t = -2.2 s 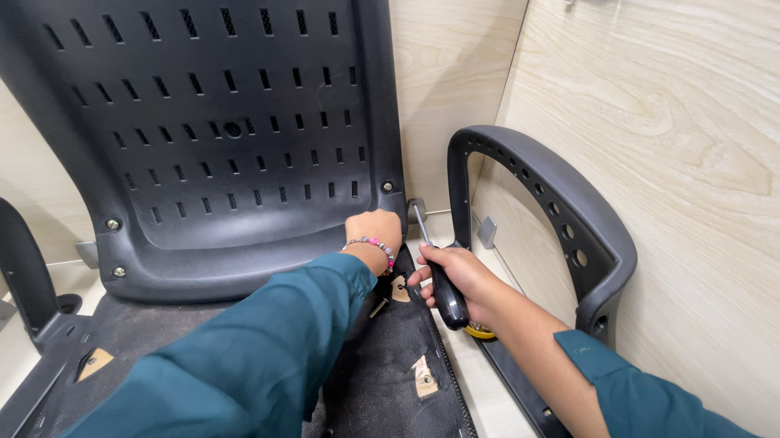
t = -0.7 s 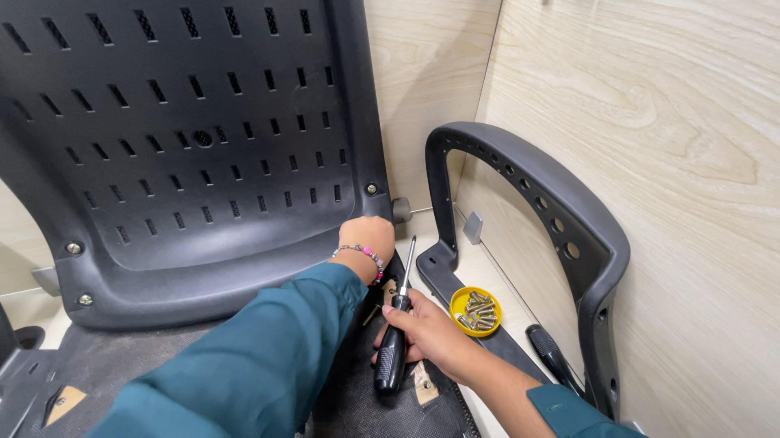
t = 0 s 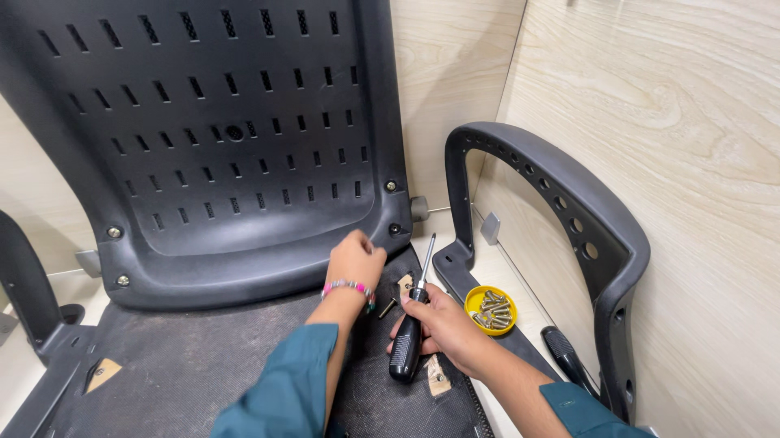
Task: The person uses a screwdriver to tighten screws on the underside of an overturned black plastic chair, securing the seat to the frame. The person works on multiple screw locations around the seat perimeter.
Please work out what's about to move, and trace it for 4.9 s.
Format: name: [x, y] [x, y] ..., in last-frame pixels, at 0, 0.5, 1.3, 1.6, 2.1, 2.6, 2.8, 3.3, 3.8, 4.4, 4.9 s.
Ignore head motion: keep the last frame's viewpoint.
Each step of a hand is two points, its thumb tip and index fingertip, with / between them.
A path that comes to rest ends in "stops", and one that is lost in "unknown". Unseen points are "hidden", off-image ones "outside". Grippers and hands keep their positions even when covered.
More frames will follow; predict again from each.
black-handled screwdriver: [412, 319] [412, 318] [416, 257] [428, 234] [420, 234] [421, 235] [420, 235] [420, 235] [419, 233] [415, 234] [410, 234]
long metal screw: hidden [358, 276] [332, 308] stops
left hand: [377, 248]/[368, 252] [364, 276]/[359, 275] [361, 235]/[361, 232] [362, 209]/[357, 198] [401, 207]/[413, 219] [403, 206]/[412, 217] [402, 207]/[412, 217] [399, 209]/[410, 218] [401, 200]/[401, 201] [398, 207]/[412, 235] [403, 219]/[417, 241]
right hand: [404, 295]/[403, 300] [407, 295]/[401, 301] [407, 232]/[404, 239] [424, 213]/[416, 229] [411, 211]/[405, 227] [410, 211]/[404, 227] [410, 211]/[404, 226] [408, 210]/[405, 226] [406, 208]/[404, 224] [401, 211]/[404, 223] [397, 205]/[404, 230]

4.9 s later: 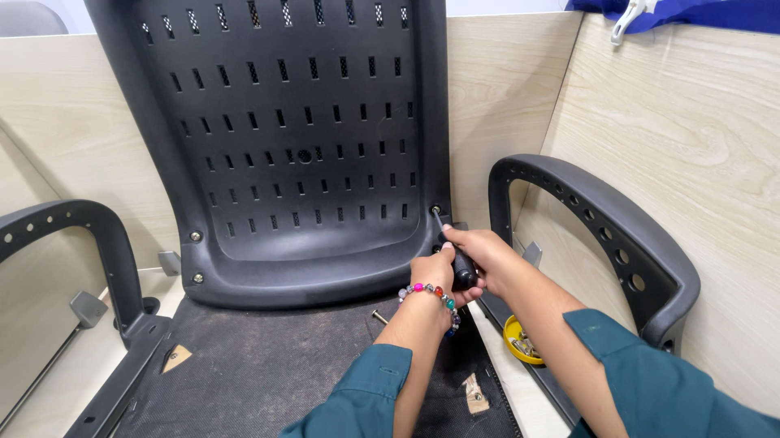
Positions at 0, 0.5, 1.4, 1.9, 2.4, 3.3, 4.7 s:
left hand: [450, 240]/[461, 262] [442, 240]/[456, 256] [448, 246]/[459, 263] [439, 243]/[455, 257] [456, 241]/[456, 265] [446, 244]/[459, 276] [426, 298]/[410, 267]
right hand: [444, 226]/[448, 251] [456, 232]/[440, 249] [459, 235]/[436, 252] [456, 244]/[437, 258] [453, 237]/[445, 255] [454, 245]/[449, 265] [461, 254]/[456, 266]

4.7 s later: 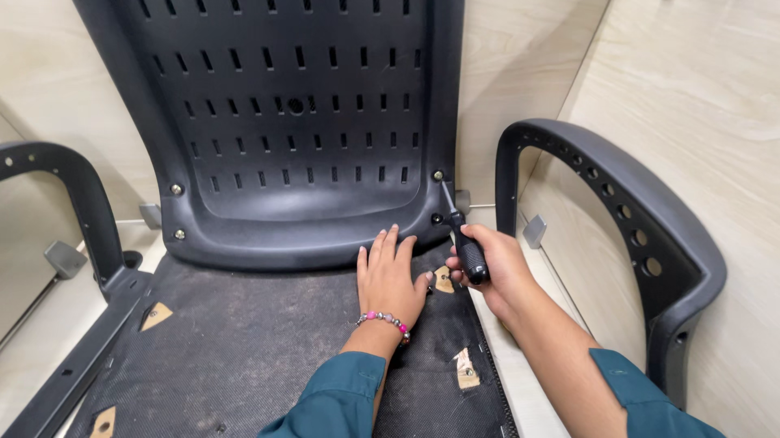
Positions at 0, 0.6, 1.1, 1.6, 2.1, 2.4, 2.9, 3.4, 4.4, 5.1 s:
black-handled screwdriver: [464, 240] [473, 218] [455, 195] [471, 225] [475, 213] [490, 205] [485, 195] [459, 179] [460, 224] [459, 196]
left hand: [426, 272]/[411, 238] [433, 277]/[420, 237] [435, 276]/[420, 236] [428, 208]/[416, 195] [437, 168]/[434, 174] [442, 164]/[442, 175] [446, 162]/[441, 182] [438, 161]/[434, 182] [432, 169]/[434, 181] [439, 168]/[431, 186]
right hand: [468, 227]/[461, 239] [471, 201]/[459, 209] [459, 214]/[468, 210] [461, 207]/[450, 205] [481, 190]/[457, 183] [504, 193]/[471, 190] [489, 177]/[472, 192] [468, 215]/[465, 212] [466, 212]/[459, 195] [453, 206]/[457, 182]

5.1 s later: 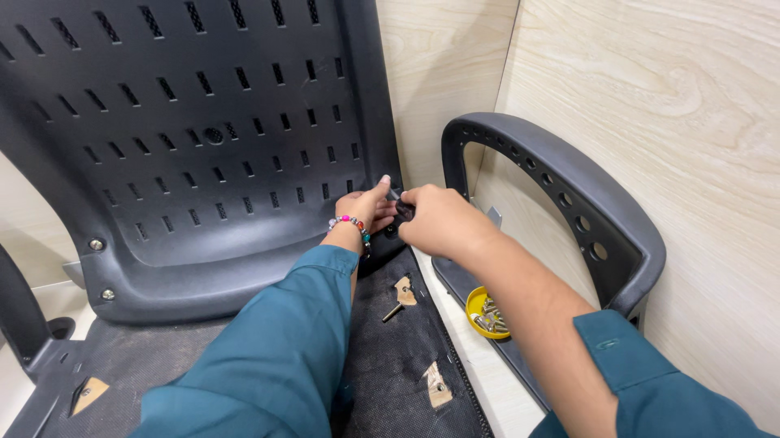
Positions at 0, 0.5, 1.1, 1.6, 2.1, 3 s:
black-handled screwdriver: [405, 209] [420, 223] [404, 219] [395, 242] [405, 229] [399, 202]
left hand: [385, 179]/[381, 197] [390, 182]/[392, 196] [391, 181]/[393, 200] [389, 186]/[398, 197] [390, 183]/[399, 200] [393, 183]/[385, 193]
right hand: [398, 222]/[401, 194] [435, 210]/[426, 221] [402, 243]/[407, 228] [399, 234]/[390, 250] [400, 215]/[394, 226] [428, 237]/[406, 207]

